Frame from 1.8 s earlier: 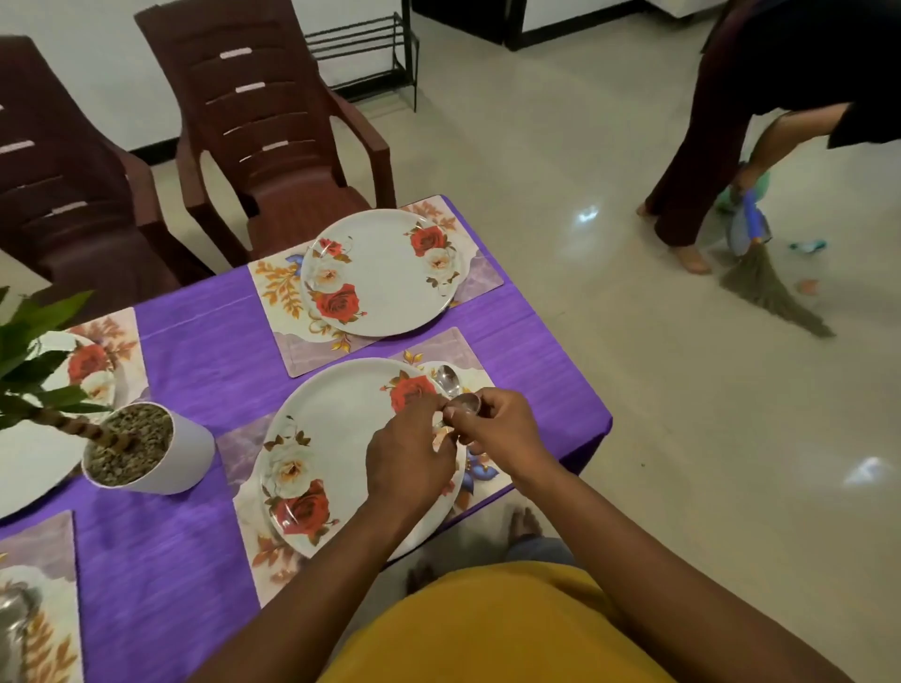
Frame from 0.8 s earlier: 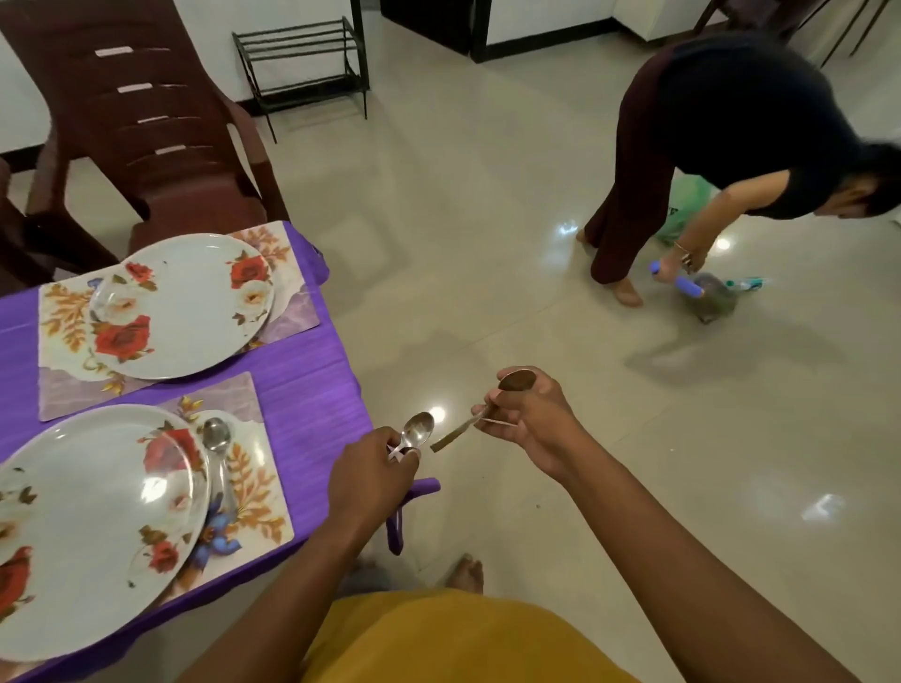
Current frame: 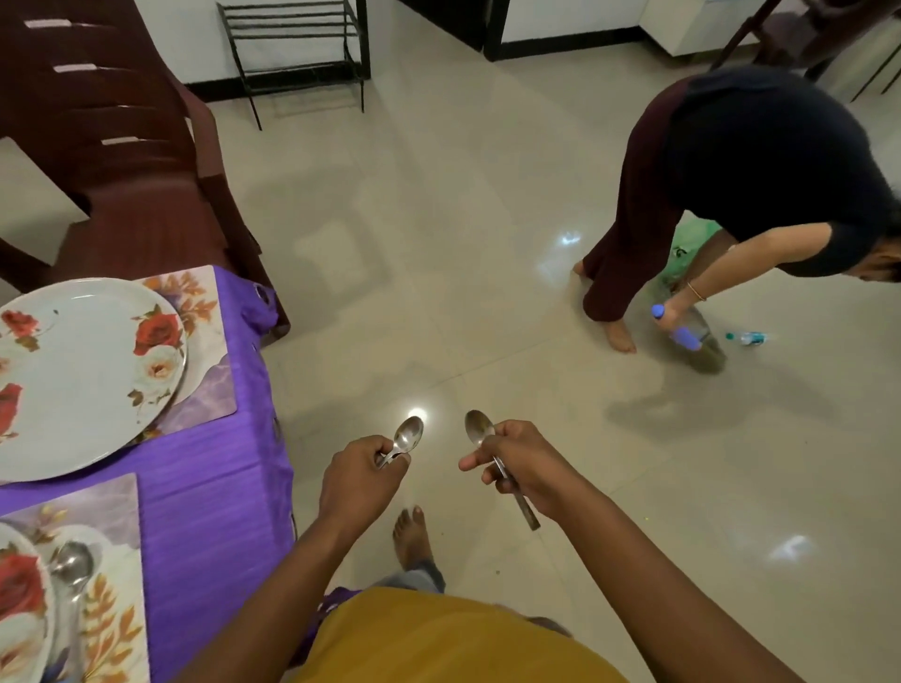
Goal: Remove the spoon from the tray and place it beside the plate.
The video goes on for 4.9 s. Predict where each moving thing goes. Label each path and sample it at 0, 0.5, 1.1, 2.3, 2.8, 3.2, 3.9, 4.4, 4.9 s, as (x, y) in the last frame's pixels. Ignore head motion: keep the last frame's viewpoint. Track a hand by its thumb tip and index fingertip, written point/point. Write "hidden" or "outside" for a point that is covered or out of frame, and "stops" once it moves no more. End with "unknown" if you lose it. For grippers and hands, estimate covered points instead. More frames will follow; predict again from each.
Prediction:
steel spoon: (500, 465) (431, 314) (350, 216) (40, 251) (5, 286) outside outside outside outside
steel spoon: (401, 442) (371, 328) (296, 248) (70, 322) (96, 324) (107, 326) (21, 360) (31, 364) (33, 362)
left hand: (403, 457)/(402, 469) (374, 340)/(375, 347) (303, 261)/(310, 263) (93, 315)/(93, 319) (110, 312)/(116, 312) (117, 313)/(123, 322) (22, 332)/(24, 378) (35, 335)/(43, 378) (36, 338)/(41, 380)
right hand: (485, 443)/(479, 444) (435, 316)/(421, 319) (357, 218)/(344, 222) (41, 251)/(27, 257) (8, 283)/outside outside outside outside outside

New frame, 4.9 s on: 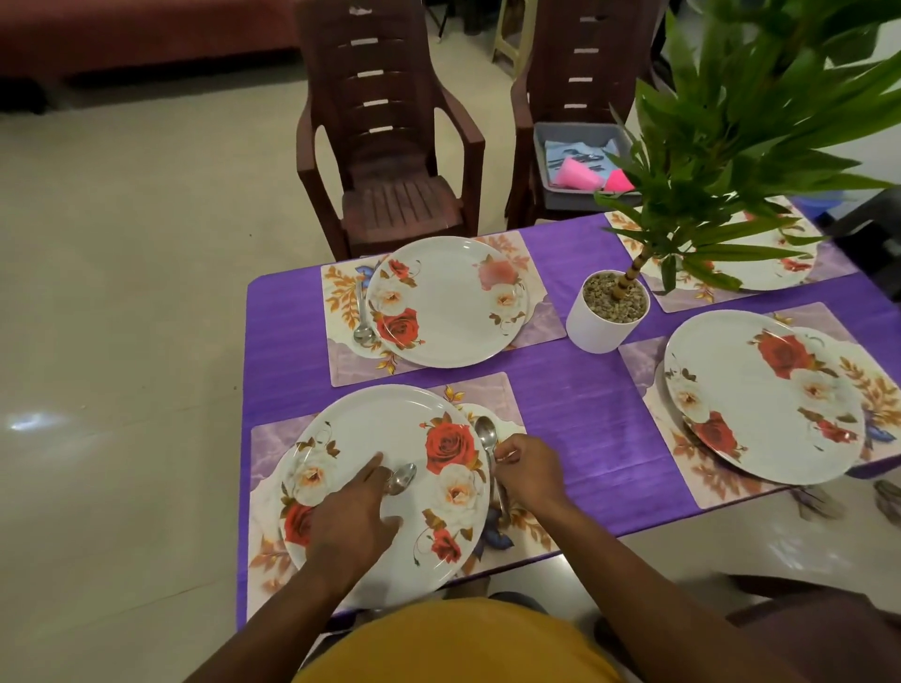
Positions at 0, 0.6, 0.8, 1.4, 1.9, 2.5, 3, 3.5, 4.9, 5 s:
steel spoon: (400, 480) (399, 478) (404, 467) (526, 447) (712, 424) (774, 411) (836, 421) (872, 375) (836, 378) (837, 376)
left hand: (404, 510)/(389, 460) (411, 510)/(390, 456) (412, 495)/(396, 452) (529, 478)/(523, 431) (671, 453)/(668, 434) (740, 420)/(750, 407) (761, 423)/(761, 399) (819, 412)/(775, 356) (809, 430)/(768, 372) (812, 423)/(770, 366)
right hand: (495, 466)/(493, 458) (499, 465)/(499, 453) (507, 461)/(506, 451) (511, 458)/(502, 464) (720, 420)/(704, 417) (779, 408)/(771, 408) (845, 420)/(832, 411) (886, 388)/(882, 378) (854, 382)/(855, 375) (859, 381)/(859, 372)

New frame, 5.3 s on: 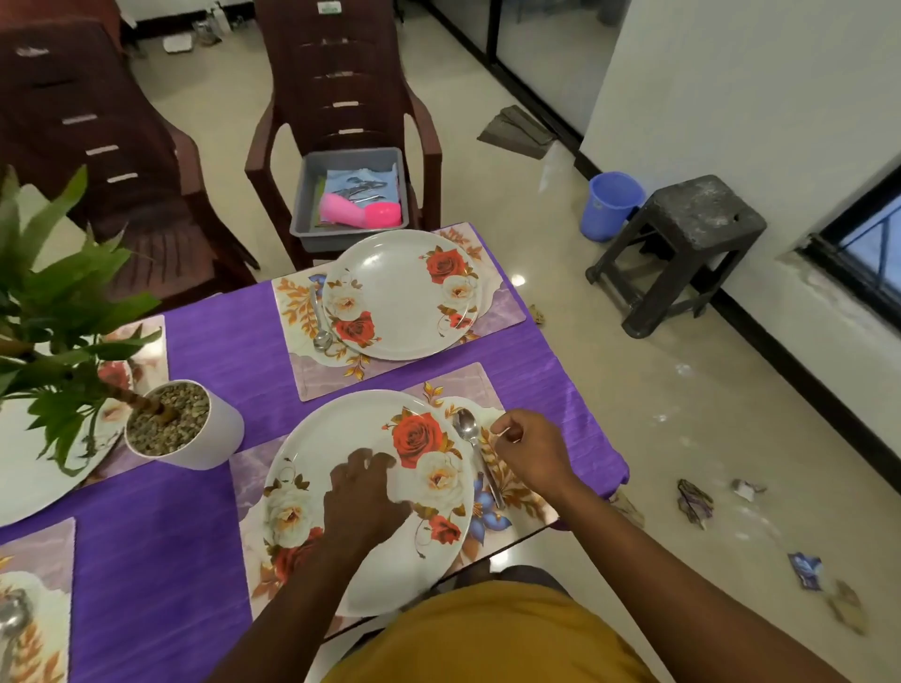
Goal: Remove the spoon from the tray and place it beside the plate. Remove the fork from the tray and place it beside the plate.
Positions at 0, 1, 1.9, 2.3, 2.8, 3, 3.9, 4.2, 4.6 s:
left hand: (416, 498)/(390, 456) (642, 392)/(650, 381) (641, 270)/(641, 266) (594, 220)/(595, 215) (533, 152)/(532, 150) (517, 132)/(518, 127) (397, 132)/(400, 123) (381, 141)/(383, 132) (372, 161)/(372, 161)
right hand: (498, 440)/(494, 435) (706, 356)/(702, 355) (686, 239)/(682, 238) (626, 182)/(624, 184) (555, 126)/(551, 127) (535, 104)/(534, 105) (402, 90)/(400, 93) (382, 115)/(381, 118) (365, 155)/(365, 157)

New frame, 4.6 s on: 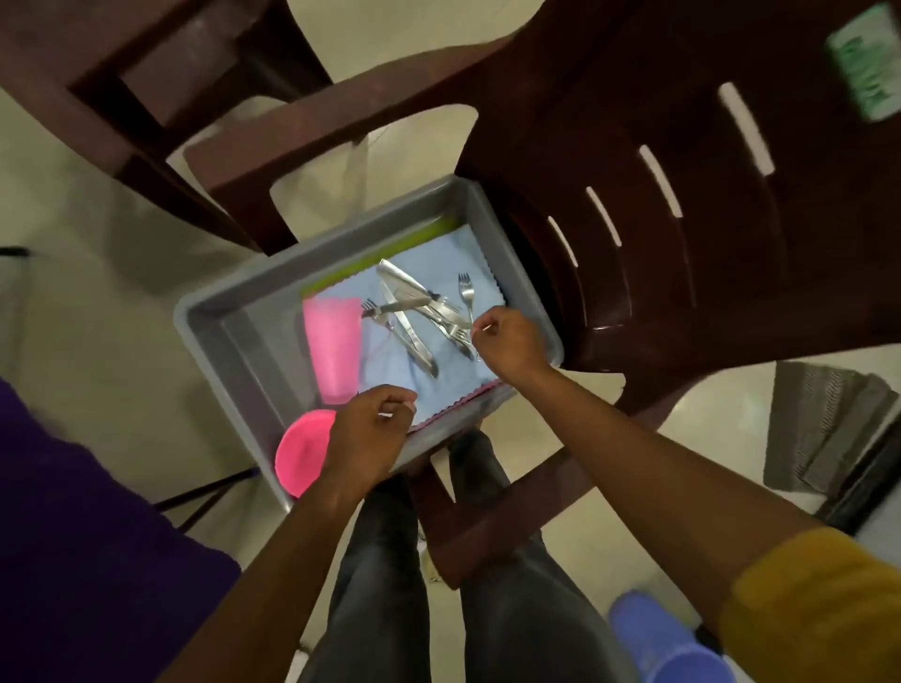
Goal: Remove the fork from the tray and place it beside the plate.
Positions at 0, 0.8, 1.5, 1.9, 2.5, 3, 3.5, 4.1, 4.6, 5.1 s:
steel fork: (469, 303) (471, 306) (403, 387) (403, 396) (409, 397) (416, 405) (396, 414) (402, 410) (399, 408) (396, 406)
steel fork: (415, 286) (415, 286) (415, 286) (414, 277) (409, 336) (404, 394) hidden hidden hidden hidden
steel fork: (390, 330) (390, 330) (390, 330) (390, 330) (390, 330) (390, 330) (389, 328) (406, 402) hidden hidden
steel fork: (445, 327) (445, 327) (445, 327) (445, 327) (445, 327) (445, 327) (445, 327) (445, 327) (435, 321) (462, 333)
left hand: (406, 404)/(416, 395) (424, 345)/(431, 342) (398, 354)/(415, 347) (397, 359)/(411, 354) (374, 361)/(408, 356) (404, 369)/(414, 364) (397, 377)/(400, 375) (372, 360)/(404, 362) (380, 375)/(396, 369) (388, 369)/(400, 364)
right hand: (476, 334)/(473, 332) (462, 293)/(470, 292) (427, 293)/(428, 294) (420, 275)/(423, 279) (408, 360)/(411, 343) (413, 380)/(407, 371) (401, 351)/(410, 352) (418, 420)/(420, 418) (457, 337)/(470, 319) (495, 333)/(497, 338)

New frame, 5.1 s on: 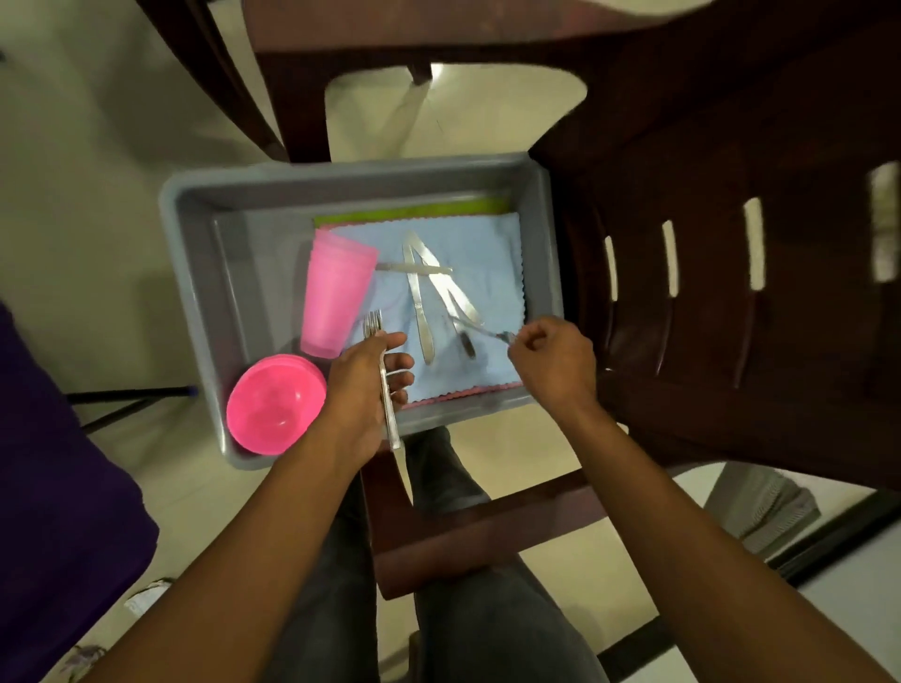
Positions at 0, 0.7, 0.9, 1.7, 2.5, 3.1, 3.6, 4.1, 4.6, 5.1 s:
steel fork: (383, 383) (265, 557) outside outside outside outside outside outside outside outside
steel fork: (483, 331) outside hidden hidden hidden hidden hidden outside hidden hidden
left hand: (392, 342)/(407, 342) (172, 418)/(307, 440) outside/(125, 569) unknown
right hand: (514, 342)/(514, 348) (209, 437)/(199, 395) (7, 601)/(54, 486) outside outside outside outside outside outside outside

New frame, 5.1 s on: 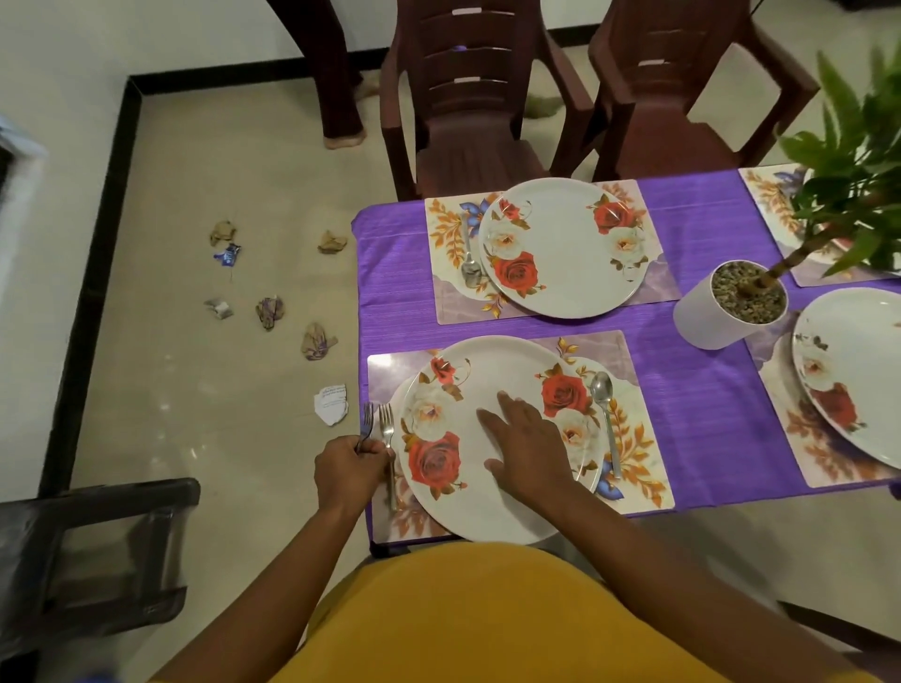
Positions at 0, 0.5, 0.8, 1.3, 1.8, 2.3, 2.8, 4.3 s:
steel fork: (365, 431) (366, 429) (366, 427) (363, 430) (370, 427) (458, 451) (502, 449) (778, 398)
steel fork: hidden hidden hidden hidden hidden (484, 411) (551, 472) (797, 429)
steel fork: (390, 453) (390, 452) (391, 452) (395, 452) (416, 456) (416, 456) (416, 456) hidden
left hand: (389, 453)/(388, 456) (385, 449)/(385, 457) (385, 447)/(385, 456) (380, 450)/(382, 461) (372, 431)/(394, 452) (475, 423)/(488, 447) (518, 433)/(534, 451) (794, 421)/(800, 424)
right hand: (484, 459)/(483, 405) (482, 458)/(483, 406) (483, 458)/(483, 405) (483, 457)/(484, 406) (477, 436)/(479, 403) (489, 412)/(495, 417) (591, 425)/(591, 425) outside/(895, 418)

